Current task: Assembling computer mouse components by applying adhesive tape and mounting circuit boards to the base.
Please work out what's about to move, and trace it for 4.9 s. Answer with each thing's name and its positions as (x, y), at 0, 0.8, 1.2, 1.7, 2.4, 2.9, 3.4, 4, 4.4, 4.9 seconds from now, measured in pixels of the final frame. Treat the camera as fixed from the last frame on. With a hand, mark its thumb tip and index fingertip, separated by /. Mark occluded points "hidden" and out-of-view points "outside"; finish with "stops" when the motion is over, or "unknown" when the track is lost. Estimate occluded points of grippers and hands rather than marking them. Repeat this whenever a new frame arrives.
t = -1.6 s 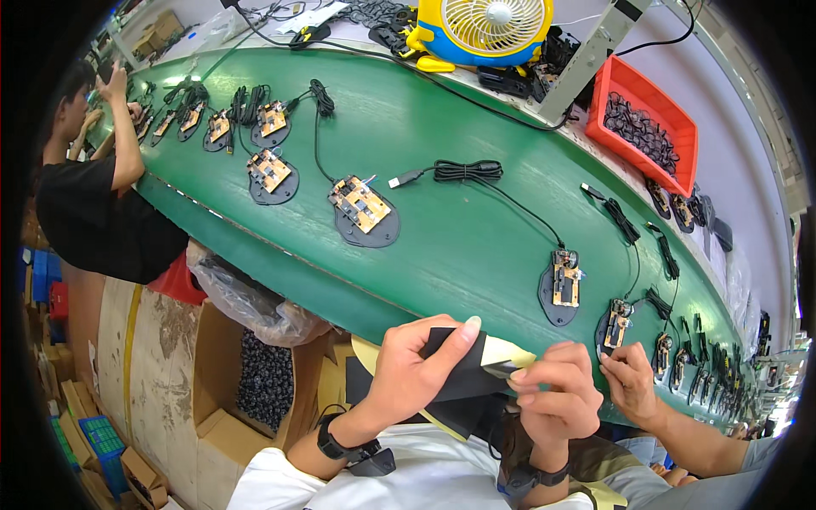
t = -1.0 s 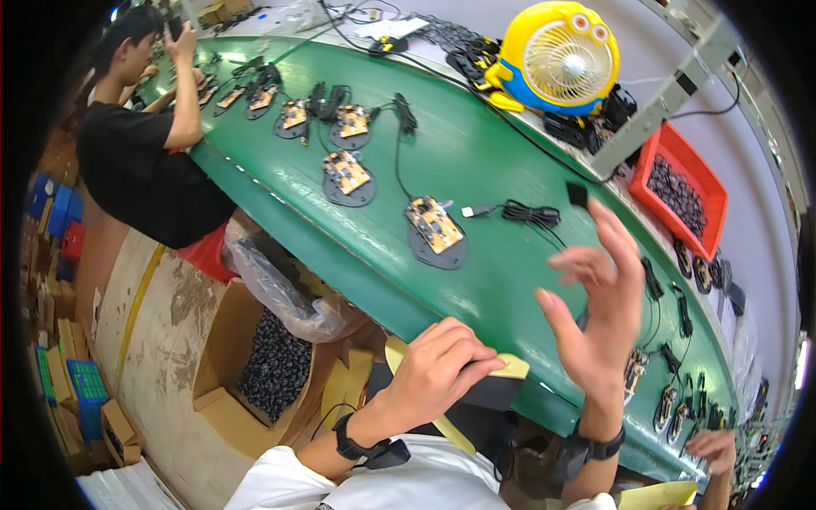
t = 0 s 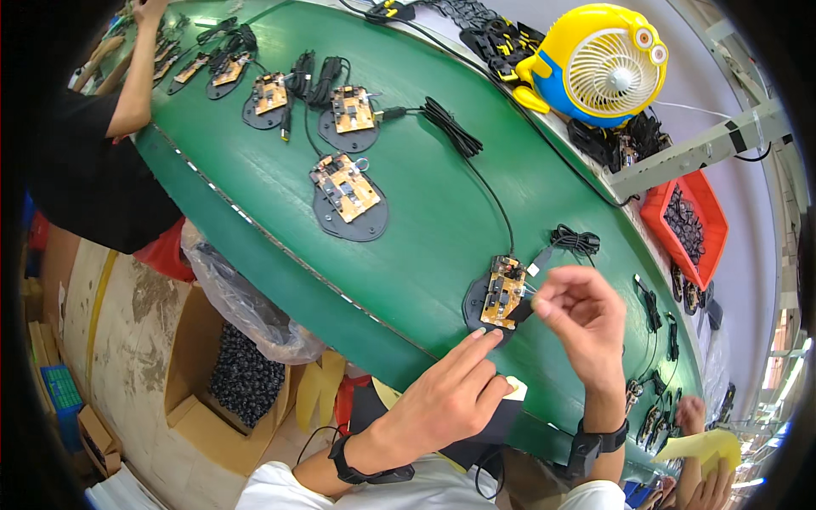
wired mouse base with circuit board: (497, 298) (502, 306) (499, 309) (503, 313) (505, 314) (508, 310) (508, 310) (512, 311) (510, 310) (517, 313)
small black tape piece: (522, 310) (553, 282) (560, 295) (553, 314) (526, 317) (525, 314) (521, 313) (526, 321) (523, 326) (521, 330)
right hand: (537, 303)/(549, 268) (519, 343)/(567, 294) (514, 353)/(570, 313) (541, 342)/(584, 300) (528, 330)/(542, 286) (524, 328)/(540, 283) (522, 318)/(537, 290) (515, 332)/(541, 274) (523, 308)/(550, 270) (516, 350)/(556, 288)

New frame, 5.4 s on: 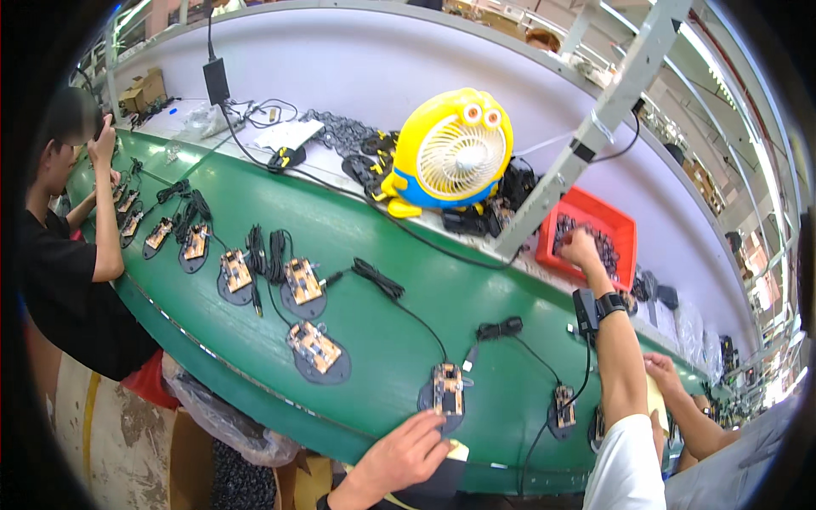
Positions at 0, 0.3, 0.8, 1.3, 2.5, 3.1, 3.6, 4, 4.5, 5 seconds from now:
black tape sheet with yellow backing: (444, 472) (440, 473) (436, 472) (436, 468) (435, 465) (440, 473) (422, 477) (402, 455) (373, 437) (429, 478)
wired mouse base with circuit board: (444, 395) (440, 395) (443, 394) (447, 396) (452, 398) (494, 389) (507, 398) stops
wired mouse base with circuit board: (302, 287) (302, 287) (302, 287) (302, 287) (302, 287) (302, 287) (302, 287) (311, 283) (435, 357) (429, 399)
wired mouse base with circuit board: (318, 352) (318, 352) (318, 352) (318, 352) (318, 352) (318, 352) (318, 352) (331, 354) (324, 333) (328, 341)
black scroll wheel: hidden hidden (558, 252) (457, 370) (459, 374) (503, 367) hidden hidden hidden hidden
left hand: (440, 450)/(441, 445) (439, 450)/(441, 443) (446, 450)/(436, 442) (437, 449)/(432, 440) (439, 448)/(435, 436) (434, 459)/(426, 433) (411, 459)/(404, 452) (386, 422)/(373, 415) (357, 396)/(350, 389) (414, 445)/(411, 449)
right hand: (562, 248)/(561, 242) (556, 239)/(559, 228) (552, 258)/(556, 250) (456, 384)/(454, 359) (465, 386)/(460, 358) (503, 378)/(503, 356) (486, 284)/(485, 271) (315, 297)/(307, 263) (424, 340)/(438, 319) (460, 439)/(467, 414)

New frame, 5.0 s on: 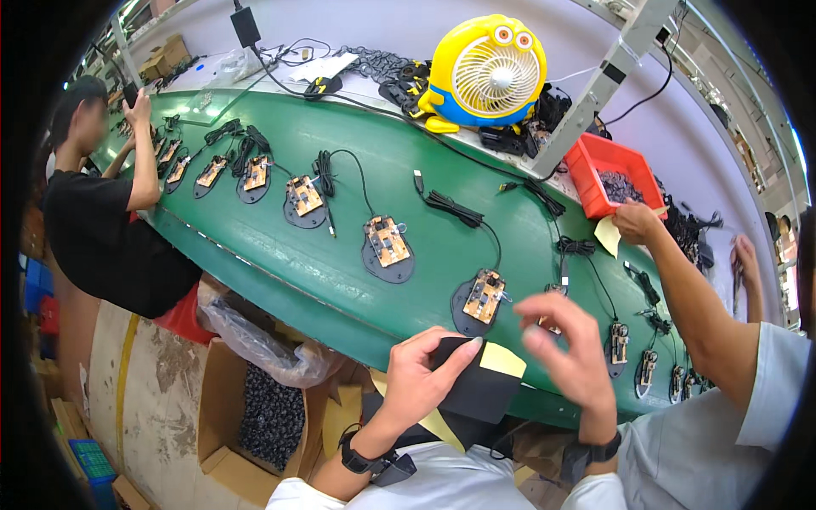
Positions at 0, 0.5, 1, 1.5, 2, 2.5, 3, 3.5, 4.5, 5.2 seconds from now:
black tape sheet with yellow backing: (482, 380) (510, 399) (516, 401) (510, 402) (504, 388) (498, 396) (490, 399) (480, 395) (471, 368) (466, 362)
small black tape piece: hidden hidden hidden hidden hidden hidden hidden hidden (536, 377) (471, 388)
left hand: (470, 345)/(466, 350) (510, 374)/(507, 377) (506, 373)/(499, 382) (506, 375)/(499, 364) (505, 404)/(496, 389) (483, 395)/(471, 382) (463, 393)/(444, 386) (473, 402)/(459, 392) (462, 369)/(438, 321) (440, 403)/(472, 368)
right hand: (515, 335)/(521, 312) (513, 385)/(528, 367) (533, 388)/(555, 359) (529, 399)/(544, 364) (517, 397)/(553, 374) (501, 400)/(534, 385) (508, 389)/(533, 361) (476, 397)/(490, 379) (539, 392)/(546, 391) (483, 394)/(486, 386)

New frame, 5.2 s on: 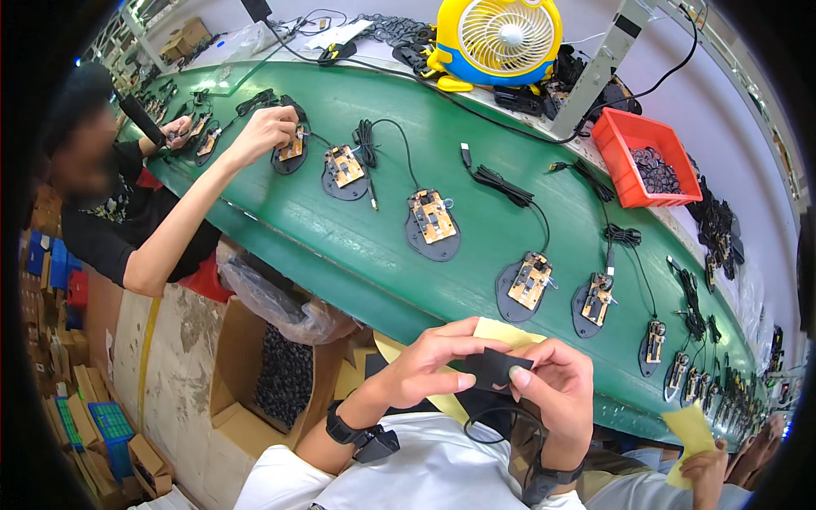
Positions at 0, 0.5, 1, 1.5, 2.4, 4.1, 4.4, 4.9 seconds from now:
black tape sheet with yellow backing: (500, 342) (489, 350) (484, 368) (516, 358) (517, 353) (513, 346) (511, 346) (508, 354)
small black tape piece: (502, 370) (495, 360) (588, 318) (543, 294) (525, 304) (524, 300) stops
left hand: (469, 383)/(505, 348) (478, 352)/(486, 340) (463, 369)/(466, 357) (506, 372)/(508, 345) (508, 373)/(491, 352) (506, 369)/(497, 340) (503, 363)/(499, 335) (490, 369)/(498, 341)
right hand: (514, 378)/(517, 369) (511, 355)/(513, 354) (586, 324)/(592, 317) (543, 304)/(548, 303) (530, 315)/(539, 307) (533, 304)/(574, 278) (535, 311)/(576, 279) (635, 191)/(645, 164)

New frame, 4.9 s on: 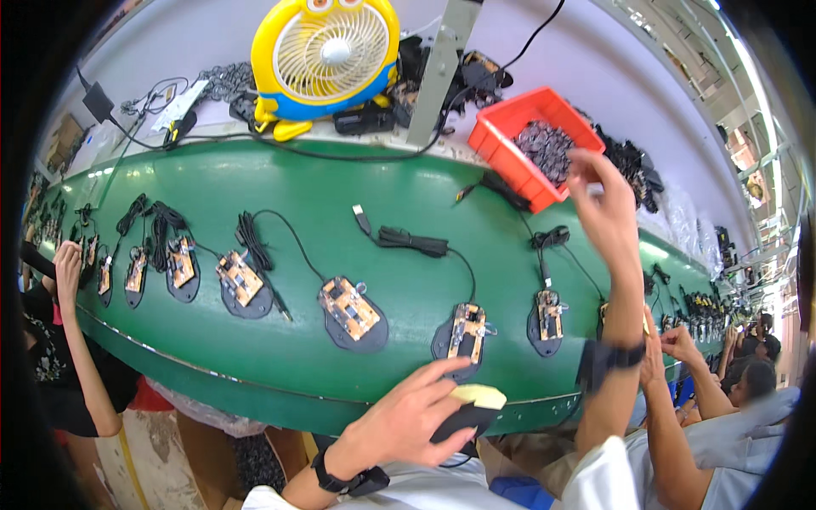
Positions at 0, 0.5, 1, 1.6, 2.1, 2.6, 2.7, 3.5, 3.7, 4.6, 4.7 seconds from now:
black tape sheet with yellow backing: (472, 411) (464, 408) (465, 413) (458, 417) (460, 415) (461, 414) (461, 414) (406, 395) (396, 396) (382, 397) (387, 398)
wired mouse base with circuit board: (462, 338) (457, 336) (460, 340) (456, 341) (455, 340) (455, 341) (455, 340) (494, 320) stops
black scroll wheel: hidden hidden (539, 146) (484, 313) (478, 313) (477, 315) (475, 316) hidden hidden hidden hidden
left hand: (461, 430)/(457, 403) (463, 428)/(457, 401) (459, 430)/(455, 405) (451, 433)/(447, 407) (456, 433)/(446, 407) (457, 432)/(448, 407) (457, 432)/(448, 406) (416, 409)/(389, 379) (405, 409)/(378, 379) (388, 414)/(368, 384) (389, 413)/(371, 382)
right hand: (545, 194)/(550, 160) (527, 167)/(525, 158) (536, 151)/(538, 145) (479, 328)/(490, 285) (484, 329)/(478, 295) (484, 330)/(479, 290) (485, 329)/(478, 287) (342, 269)/(327, 226) (377, 264)/(367, 219) (522, 155)/(527, 151) (533, 149)/(537, 144)

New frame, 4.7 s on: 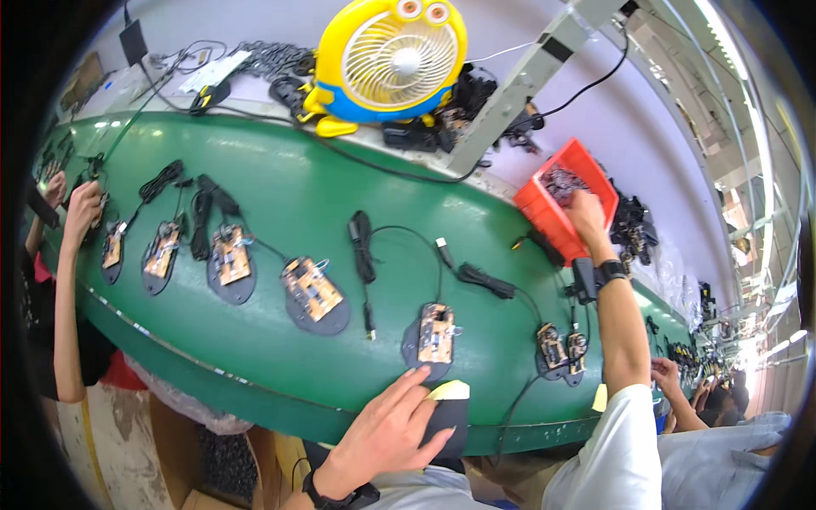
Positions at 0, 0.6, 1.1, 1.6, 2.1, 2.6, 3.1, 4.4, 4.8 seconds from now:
black tape sheet with yellow backing: (446, 416) (449, 417) (447, 415) (446, 421) (444, 436) (437, 432) (432, 436) (458, 429) (454, 423)
small black tape piece: hidden hidden hidden hidden (445, 432) (455, 370) (459, 373) (462, 348) (452, 356)
left hand: (445, 429)/(432, 401) (450, 435)/(436, 402) (450, 429)/(434, 399) (447, 441)/(439, 407) (450, 455)/(441, 429) (428, 446)/(426, 425) (426, 453)/(421, 431) (443, 431)/(448, 422) (434, 421)/(438, 410)
right hand: (569, 204)/(572, 200) (450, 325)/(455, 291) (458, 330)/(460, 290) (464, 349)/(488, 288) (455, 437)/(474, 405) (443, 364)/(455, 356) (448, 364)/(454, 361) (478, 347)/(494, 334) (463, 350)/(477, 335)

